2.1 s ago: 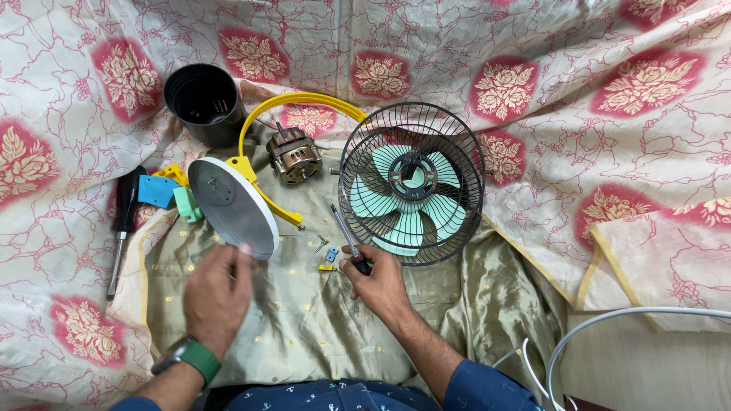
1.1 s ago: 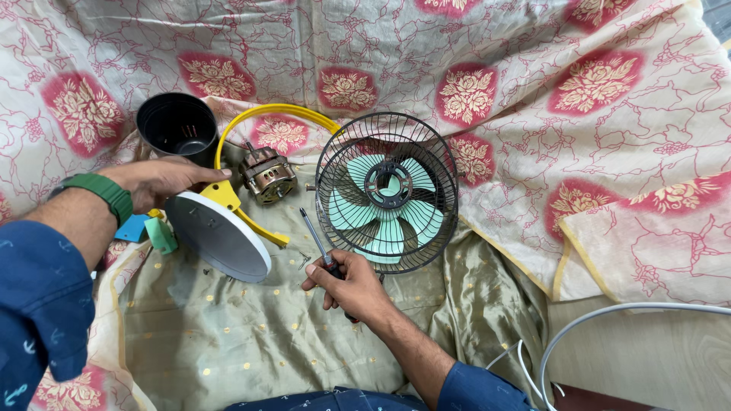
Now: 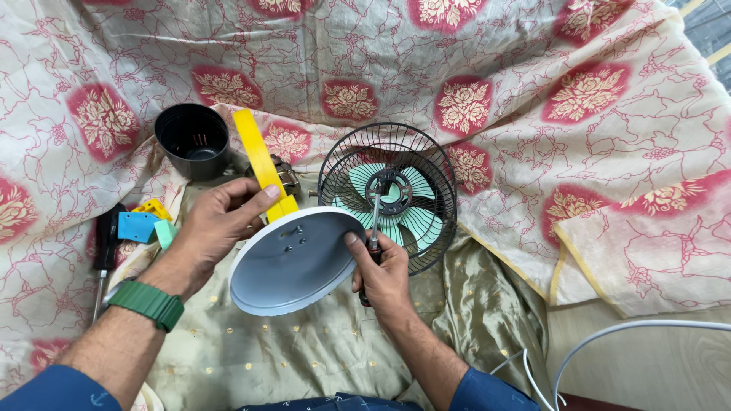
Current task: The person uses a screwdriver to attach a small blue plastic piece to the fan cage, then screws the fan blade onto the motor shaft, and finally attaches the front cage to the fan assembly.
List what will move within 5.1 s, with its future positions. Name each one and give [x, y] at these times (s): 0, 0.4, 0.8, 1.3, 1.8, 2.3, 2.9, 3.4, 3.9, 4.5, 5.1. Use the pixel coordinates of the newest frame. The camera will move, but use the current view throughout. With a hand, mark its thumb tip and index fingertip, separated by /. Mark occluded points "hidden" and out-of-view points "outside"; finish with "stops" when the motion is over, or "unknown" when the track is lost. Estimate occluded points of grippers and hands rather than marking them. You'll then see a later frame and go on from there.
white round fan base with yellow curved bracket: [295, 257] [332, 251] [344, 247] [351, 254] [333, 262] [314, 240] [312, 236] [324, 236] [335, 251] [328, 256] [326, 263]
screwdriver with red and black handle: [373, 243] [394, 247] [408, 279] [406, 292] [402, 257] [397, 242] [398, 237] [418, 216] [424, 232] [427, 234] [416, 231]
left hand: [272, 192]/[278, 201] [316, 186]/[326, 187] [340, 167]/[365, 192] [364, 156]/[380, 200] [315, 194]/[337, 216] [304, 207]/[314, 203] [300, 201]/[319, 209] [316, 193]/[334, 207] [326, 204]/[336, 227] [317, 201]/[334, 225] [323, 208]/[334, 230]
right hand: [349, 240]/[350, 245] [382, 233]/[376, 245] [394, 251]/[389, 262] [395, 266]/[385, 267] [397, 246]/[384, 267] [392, 238]/[385, 218] [407, 247]/[397, 226] [451, 210]/[445, 215] [464, 216]/[456, 234] [469, 214]/[453, 230] [459, 210]/[443, 226]

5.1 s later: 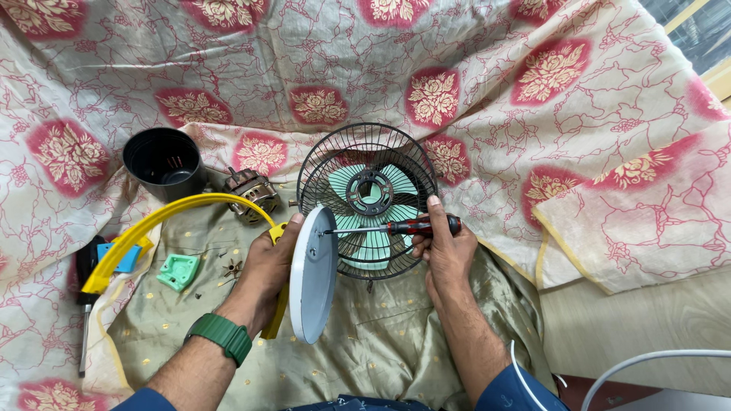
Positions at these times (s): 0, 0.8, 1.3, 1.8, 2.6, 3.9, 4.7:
white round fan base with yellow curved bracket: [311, 272] [321, 272] [306, 275] [297, 274] [299, 276] [282, 278] [266, 302]
screwdriver with red and black handle: [396, 228] [399, 229] [401, 239] [396, 234] [387, 231] [365, 246] [351, 275]
left hand: [298, 217]/[314, 238] [304, 221]/[301, 222] [294, 217]/[304, 236] [285, 235]/[296, 246] [287, 227]/[296, 248] [278, 221]/[287, 244] [273, 236]/[271, 266]
right hand: [435, 202]/[423, 219] [433, 204]/[422, 222] [441, 209]/[431, 229] [437, 210]/[424, 223] [425, 208]/[413, 221] [386, 240]/[382, 247] [355, 285]/[348, 278]

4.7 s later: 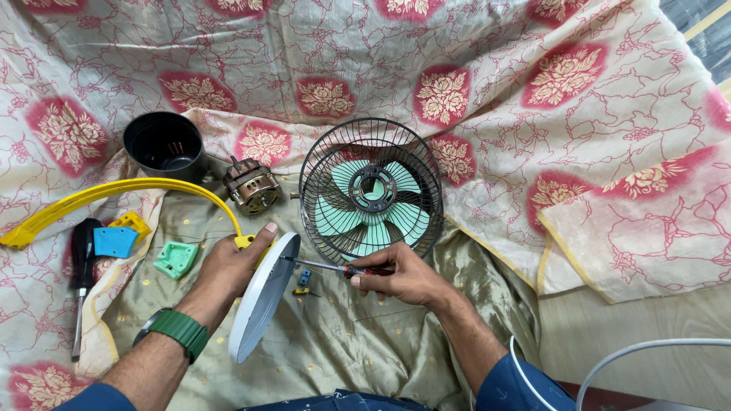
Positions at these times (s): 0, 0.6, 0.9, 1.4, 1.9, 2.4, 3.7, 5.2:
screwdriver with red and black handle: [349, 271] [352, 275] [354, 269] [354, 276] [352, 275] [352, 269] [352, 286] [354, 288]
right hand: [353, 281]/[346, 273] [360, 274]/[360, 291] [362, 282]/[360, 269] [364, 271]/[364, 287] [364, 274]/[362, 281] [368, 270]/[363, 252] [366, 275]/[351, 283] [367, 283]/[353, 276]

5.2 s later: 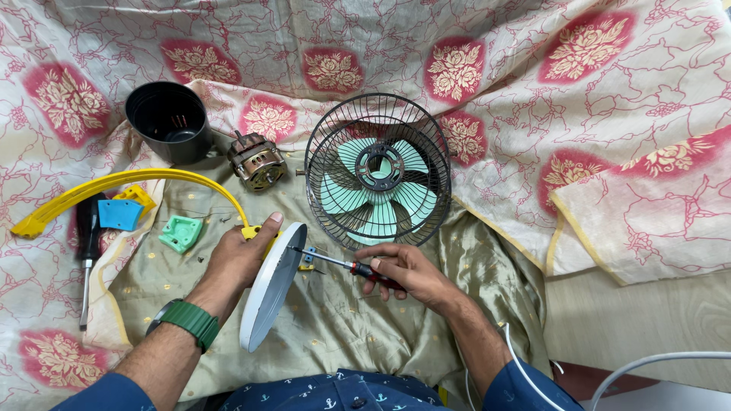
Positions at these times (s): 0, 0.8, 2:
right hand: [372, 263]/[358, 256] [377, 268]/[371, 243] [377, 260]/[361, 262]

